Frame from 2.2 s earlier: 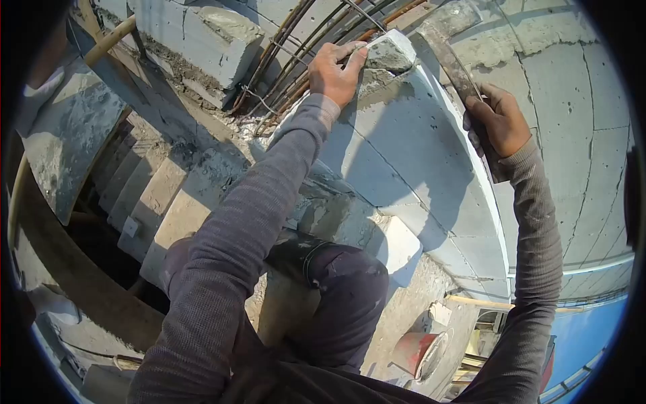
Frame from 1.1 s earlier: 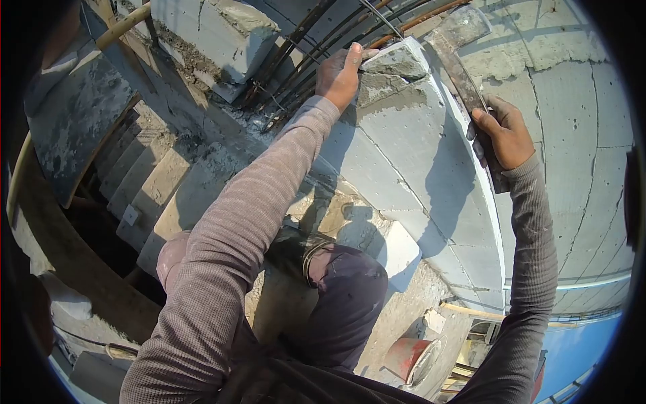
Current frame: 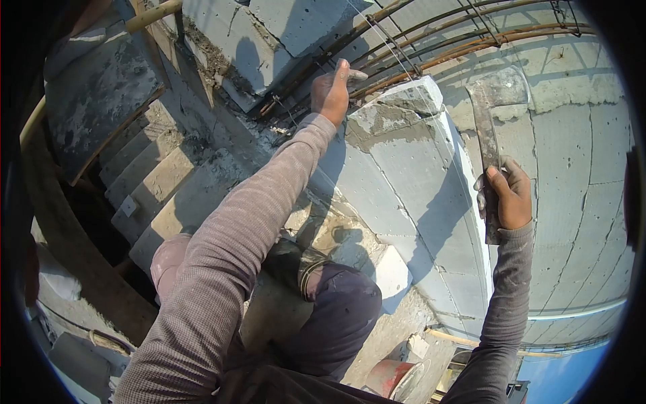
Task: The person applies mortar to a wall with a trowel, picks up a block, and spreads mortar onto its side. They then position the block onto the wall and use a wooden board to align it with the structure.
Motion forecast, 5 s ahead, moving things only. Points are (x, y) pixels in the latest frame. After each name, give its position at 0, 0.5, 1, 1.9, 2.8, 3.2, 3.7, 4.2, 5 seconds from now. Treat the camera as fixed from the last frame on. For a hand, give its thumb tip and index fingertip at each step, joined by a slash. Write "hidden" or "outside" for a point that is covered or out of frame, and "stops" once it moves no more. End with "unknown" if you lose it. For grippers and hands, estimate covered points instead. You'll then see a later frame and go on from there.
metal hatchet: (488, 139) (470, 128) (472, 130) (468, 127) (452, 109) (453, 112) (453, 114) (481, 122) (462, 120)
left hand: (353, 63)/(367, 78) (380, 87)/(387, 93) (391, 96)/(384, 91) (386, 106)/(386, 92) (395, 108)/(391, 92) (391, 106)/(387, 94) stops
right hand: (490, 168)/(485, 163) (476, 153)/(471, 149) (480, 156)/(475, 152) (480, 152)/(476, 150) (475, 134)/(475, 119) (475, 140)/(477, 125) (475, 141)/(476, 128) (495, 157)/(495, 149) (487, 158)/(490, 143)

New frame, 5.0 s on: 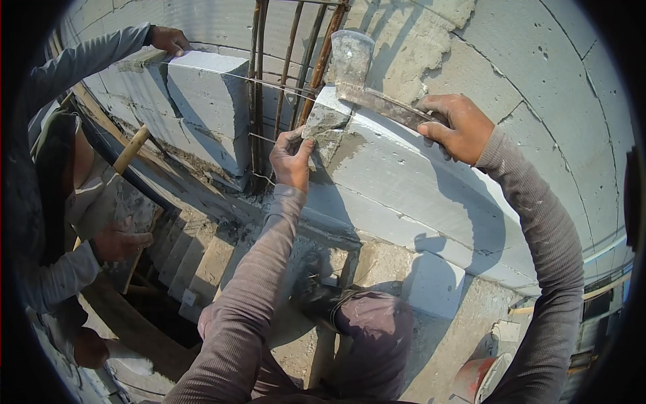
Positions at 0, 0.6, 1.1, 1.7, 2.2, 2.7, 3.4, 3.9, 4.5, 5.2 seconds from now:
metal hatchet: (382, 103) (436, 330) (407, 369) (411, 376) stops
mason's trowel: hidden hidden hidden outside outside outside outside (496, 403) outside (477, 155)
left hand: (312, 138)/(305, 130) (303, 138)/(300, 125) (318, 129)/(310, 113) (323, 156)/(307, 144) (311, 288)/(306, 270) (315, 273)/(313, 258) (291, 266)/(283, 257) (273, 273)/(266, 267) (269, 281)/(258, 271) (302, 268)/(296, 243)
right hand: (423, 126)/(423, 104) (436, 357)/(441, 353) (407, 382)/(412, 380) outside outside outside outside outside/(514, 403) outside (521, 211)/(517, 199)

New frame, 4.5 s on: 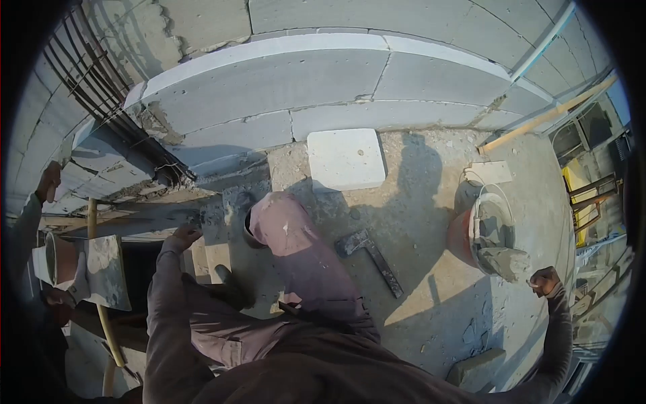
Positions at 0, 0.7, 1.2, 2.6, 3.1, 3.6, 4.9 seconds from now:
mason's trowel: (513, 269) (191, 50) (159, 81) (164, 81) (417, 51) (520, 259) (498, 281)
left hand: (201, 234)/(195, 233) (205, 208)/(198, 194) (196, 216)/(189, 205) (203, 208)/(196, 195) (209, 209)/(206, 197) (218, 222)/(217, 217) (205, 219)/(197, 213)
right hand: (534, 280)/(532, 282) (213, 50)/(223, 43) (177, 66)/(173, 53) (176, 73)/(179, 57) (479, 99)/(487, 83) (533, 283)/(540, 279) (526, 294)/(526, 299)

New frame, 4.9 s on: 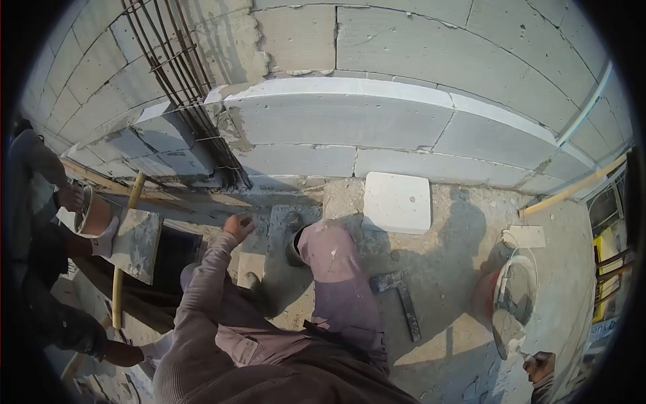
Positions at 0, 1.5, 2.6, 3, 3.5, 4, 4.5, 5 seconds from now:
mason's trowel: (512, 341) (440, 113) (288, 106) (260, 116) (439, 118) (444, 146) (469, 136) (373, 108)
left hand: (256, 226)/(249, 219) (245, 71)/(245, 66) (245, 82)/(245, 75) (243, 86)/(243, 77) (248, 85)/(248, 74) (248, 88)/(247, 79) (249, 84)/(249, 76) (248, 80)/(247, 73)
right hand: (534, 357)/(533, 362) (450, 162)/(458, 145) (296, 154)/(304, 134) (272, 163)/(274, 144) (441, 166)/(447, 151) (420, 190)/(437, 178) (455, 181)/(468, 170) (364, 155)/(378, 145)

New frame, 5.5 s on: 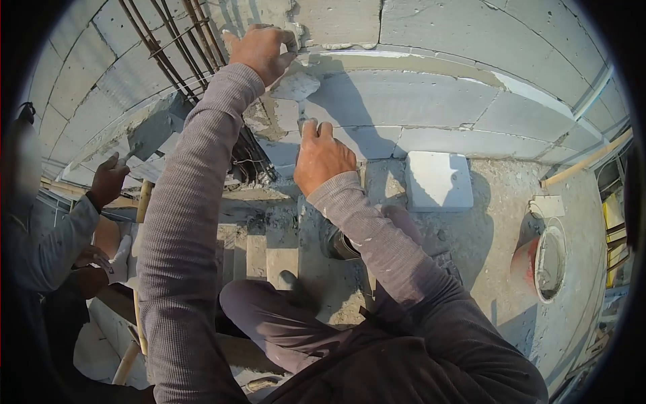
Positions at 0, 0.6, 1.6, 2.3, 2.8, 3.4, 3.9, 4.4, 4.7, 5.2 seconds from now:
mason's trowel: (297, 91) (328, 160) (565, 278) (563, 288) (514, 228) (332, 80) (277, 112) (291, 82) (344, 67) (439, 71)
left hand: (288, 54)/(286, 49) (287, 59)/(286, 51) (268, 63)/(267, 60) (269, 67)/(269, 63) (290, 52)/(284, 46) (278, 57)/(277, 52) (265, 65)/(264, 60) (285, 35)/(285, 29) (285, 42)/(283, 36) (287, 49)/(284, 44)
right hand: (307, 148)/(316, 132) (330, 223)/(338, 200) (575, 303)/(577, 298) (578, 302)/(580, 303) (527, 266)/(524, 255) (357, 141)/(360, 115) (304, 172)/(302, 151) (319, 137)/(321, 115) (368, 121)/(370, 104) (448, 123)/(451, 105)

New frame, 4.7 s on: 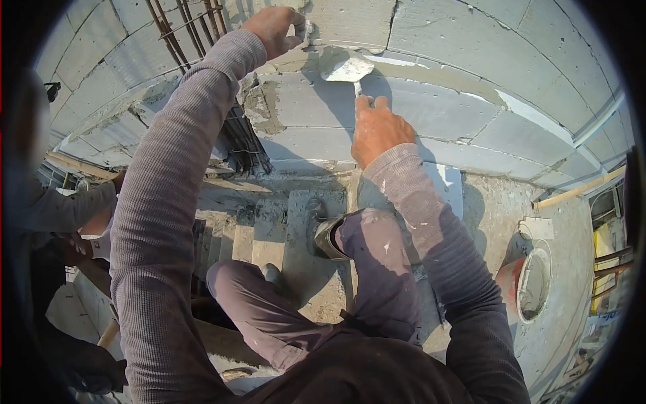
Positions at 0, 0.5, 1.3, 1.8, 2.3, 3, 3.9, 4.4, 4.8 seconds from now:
mason's trowel: (348, 70) (442, 84) (284, 90) (477, 104) (517, 126) (494, 165) (502, 188) (487, 180) (493, 153)
left hand: (293, 38)/(293, 33) (294, 46)/(292, 40) (293, 43)/(292, 36) (294, 50)/(294, 43) (295, 49)/(295, 40) (297, 60)/(298, 51) (273, 69)/(276, 51) (294, 70)/(298, 60) (289, 56)/(291, 50)
right hand: (365, 125)/(370, 109) (445, 135)/(449, 118) (310, 146)/(314, 124) (477, 154)/(481, 134) (511, 168)/(515, 156) (472, 202)/(486, 191) (474, 225)/(485, 216) (465, 216)/(477, 206) (468, 177)/(481, 173)

